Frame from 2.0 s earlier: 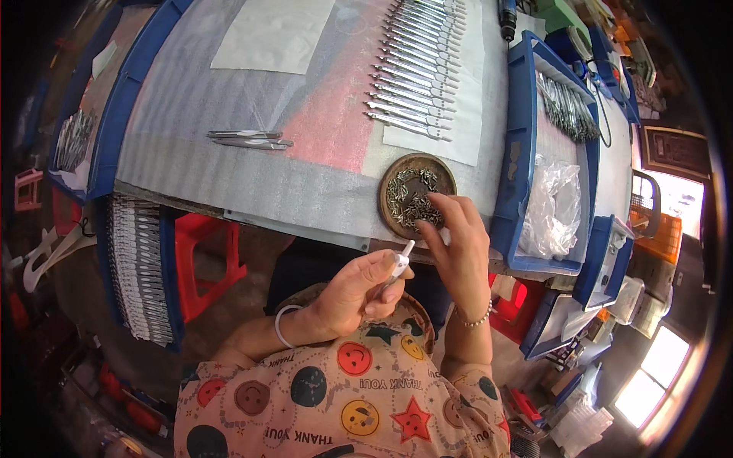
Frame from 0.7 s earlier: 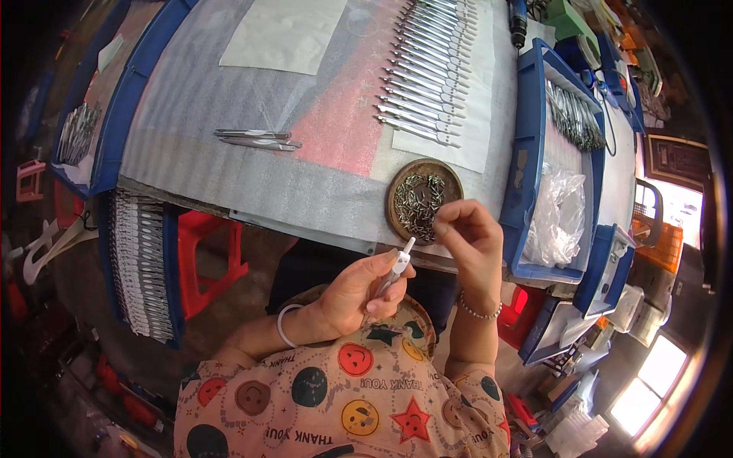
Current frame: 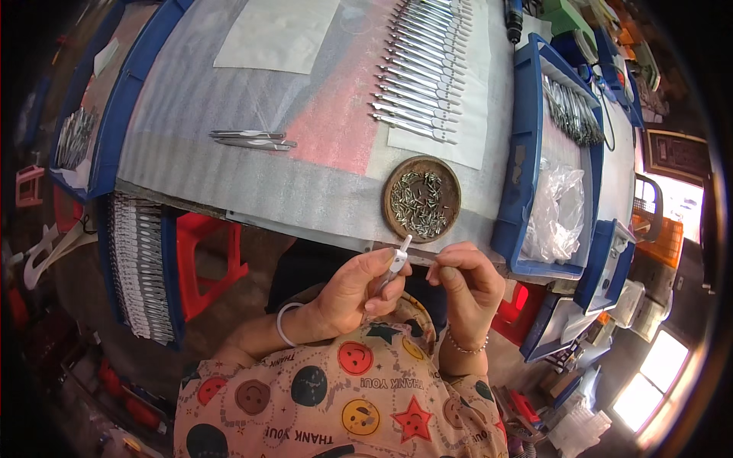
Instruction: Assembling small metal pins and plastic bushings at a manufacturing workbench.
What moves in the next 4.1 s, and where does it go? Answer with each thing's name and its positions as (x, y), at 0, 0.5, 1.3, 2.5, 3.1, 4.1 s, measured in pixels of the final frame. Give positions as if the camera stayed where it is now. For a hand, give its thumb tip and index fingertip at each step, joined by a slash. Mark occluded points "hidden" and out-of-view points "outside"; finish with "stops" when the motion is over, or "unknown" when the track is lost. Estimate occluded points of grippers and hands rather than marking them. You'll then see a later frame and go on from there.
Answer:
metal drawing compass with white head: (394, 267) (399, 271) (411, 296) (385, 279) (436, 22) hidden
small metal pin: (434, 264) (408, 273) hidden hidden hidden hidden
left hand: (382, 252)/(405, 272) (389, 255)/(405, 273) (407, 285)/(424, 289) (389, 253)/(404, 267) (314, 183)/(316, 154) (320, 190)/(328, 173)
right hand: (438, 269)/(437, 259) (410, 281)/(419, 274) (414, 301)/(411, 282) (414, 297)/(398, 267) (468, 30)/(468, 26) (458, 68)/(458, 52)

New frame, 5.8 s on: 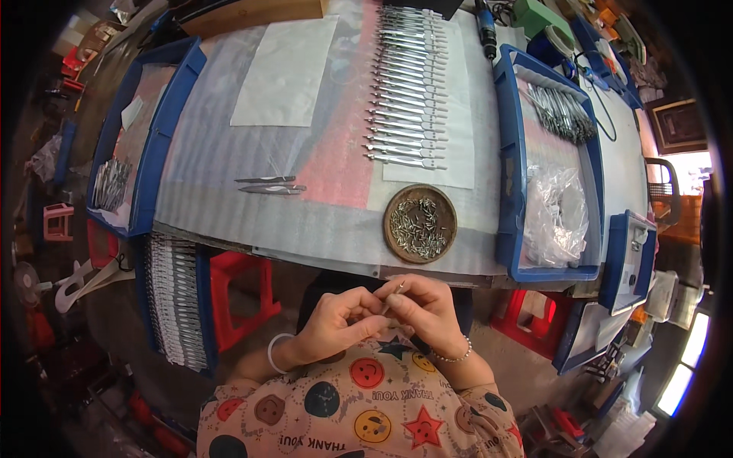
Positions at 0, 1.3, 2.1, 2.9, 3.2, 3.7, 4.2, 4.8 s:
flat silver compass leg: (389, 302) (387, 313) (388, 315) (398, 300) (405, 300) (417, 299) (397, 312) (406, 303)
left hand: (381, 322)/(381, 312) (390, 318)/(396, 317) (391, 318)/(394, 321) (394, 318)/(389, 318) (396, 320)/(388, 320) (405, 291)/(414, 287) (394, 288)/(403, 292) (386, 289)/(401, 275)
right hand: (391, 298)/(382, 297) (389, 287)/(384, 296) (389, 290)/(384, 301) (416, 298)/(412, 279) (421, 330)/(412, 304) (438, 320)/(441, 303) (526, 99)/(525, 98) (536, 200)/(537, 186)

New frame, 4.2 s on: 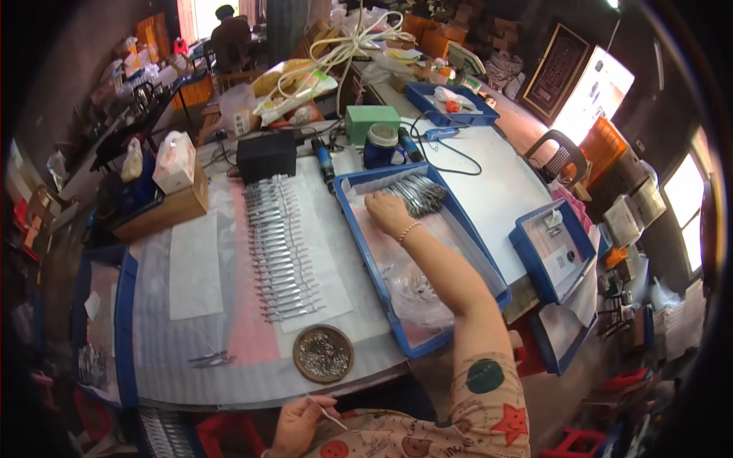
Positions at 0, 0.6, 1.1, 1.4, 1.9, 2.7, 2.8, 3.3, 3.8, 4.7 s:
flat silver compass leg: (331, 418) (334, 410) (337, 403) (336, 406) (334, 407) (336, 420) (335, 421) (339, 418) (338, 419) (361, 419)
slender silver compass leg: hidden (379, 286) (343, 399) (342, 401) (338, 402) (339, 419) (338, 421) (343, 418) (342, 419) (364, 421)
left hand: (319, 403)/(330, 403) (316, 406)/(325, 392) (333, 411)/(335, 406) (337, 412)/(336, 408) (336, 413)/(336, 409) (337, 410)/(337, 407) (336, 408)/(337, 406) (337, 402)/(339, 403) (341, 394)/(344, 399) (354, 401)/(374, 415)
right hand: (375, 206)/(375, 206) (384, 298)/(380, 287) (341, 403)/(339, 399) (340, 406)/(338, 401) (337, 409)/(335, 402) (334, 391)/(339, 392) (333, 390)/(338, 391) (334, 387)/(341, 390) (343, 383)/(348, 386) (425, 314)/(423, 306)

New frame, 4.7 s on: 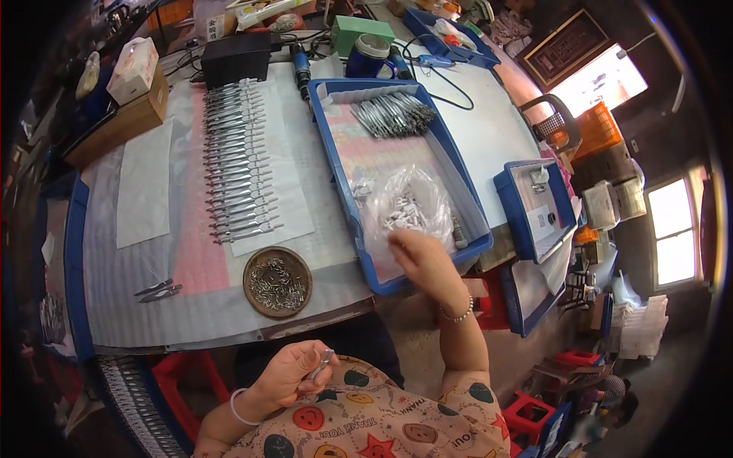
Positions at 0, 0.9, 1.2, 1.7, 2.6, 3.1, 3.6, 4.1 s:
right hand: (398, 245)/(397, 236) (408, 203)/(410, 199) (410, 203)/(410, 201) (407, 212)/(409, 207) (332, 347)/(318, 338) (324, 329)/(308, 309) (294, 287)/(293, 301) (315, 275)/(305, 286)

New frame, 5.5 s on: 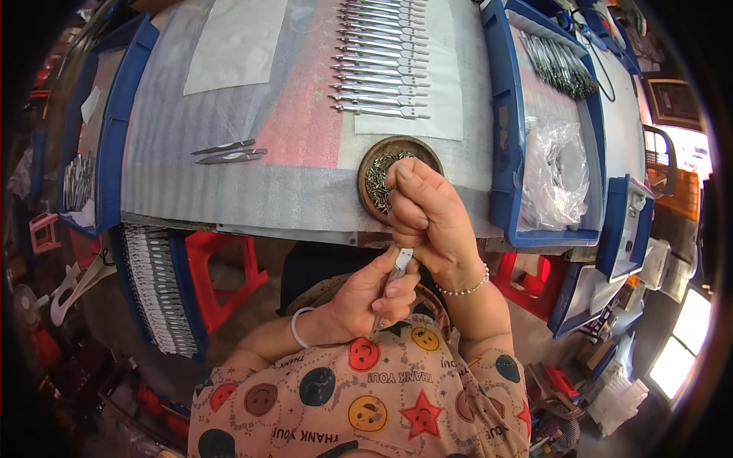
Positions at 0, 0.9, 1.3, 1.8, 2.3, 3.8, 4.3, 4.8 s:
flat silver compass leg: (387, 292) (375, 270) (374, 267) (376, 271) (386, 276) hidden hidden (372, 274)
slender silver compass leg: (391, 293) (378, 271) (377, 268) (380, 273) (389, 277) hidden hidden (376, 275)
white plastic compass head: (404, 258) (387, 242) (385, 241) (390, 243) (400, 249) (409, 262) (396, 262) (382, 250)
small metal pin: hidden hidden (397, 184) (404, 245) (401, 261) hidden hidden hidden
left hand: (391, 247)/(412, 272) (368, 238)/(393, 260) (367, 238)/(393, 256) (371, 238)/(398, 256) (382, 243)/(401, 263) (394, 270)/(413, 270) (379, 259)/(402, 276) (362, 244)/(392, 265)
right hand: (407, 165)/(395, 181) (402, 195)/(400, 173) (405, 191)/(410, 185) (418, 245)/(419, 236) (408, 268)/(411, 259) (404, 273)/(402, 259) (425, 233)/(421, 216) (414, 196)/(418, 192)

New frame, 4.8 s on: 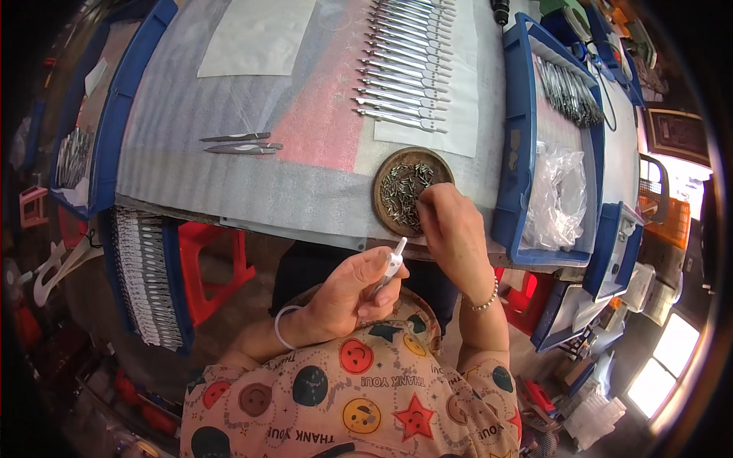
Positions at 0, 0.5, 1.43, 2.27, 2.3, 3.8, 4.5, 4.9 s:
flat silver compass leg: (384, 282) (382, 276) (386, 280) (385, 290) (385, 291) (375, 220) (406, 4) (407, 9)
slender silver compass leg: (387, 283) (385, 278) (390, 281) (388, 292) (388, 292) (380, 224) (406, 7) (407, 12)
white plastic compass head: (395, 259) (396, 250) (402, 252) (404, 261) (404, 262) (412, 201) (434, 10) (440, 12)
small metal pin: (418, 202) (408, 252) (409, 251) hidden hidden hidden hidden hidden
left hand: (376, 252)/(402, 274) (379, 242)/(402, 262) (386, 245)/(406, 260) (391, 255)/(407, 265) (392, 256)/(408, 266) (357, 205)/(393, 206) (338, 211)/(344, 182) (309, 207)/(322, 188)
right hand: (425, 208)/(430, 205) (421, 253)/(421, 240) (412, 253)/(423, 247) (406, 267)/(405, 251) (405, 270)/(404, 254) (446, 208)/(431, 194) (438, 13)/(435, 7) (446, 15)/(446, 7)

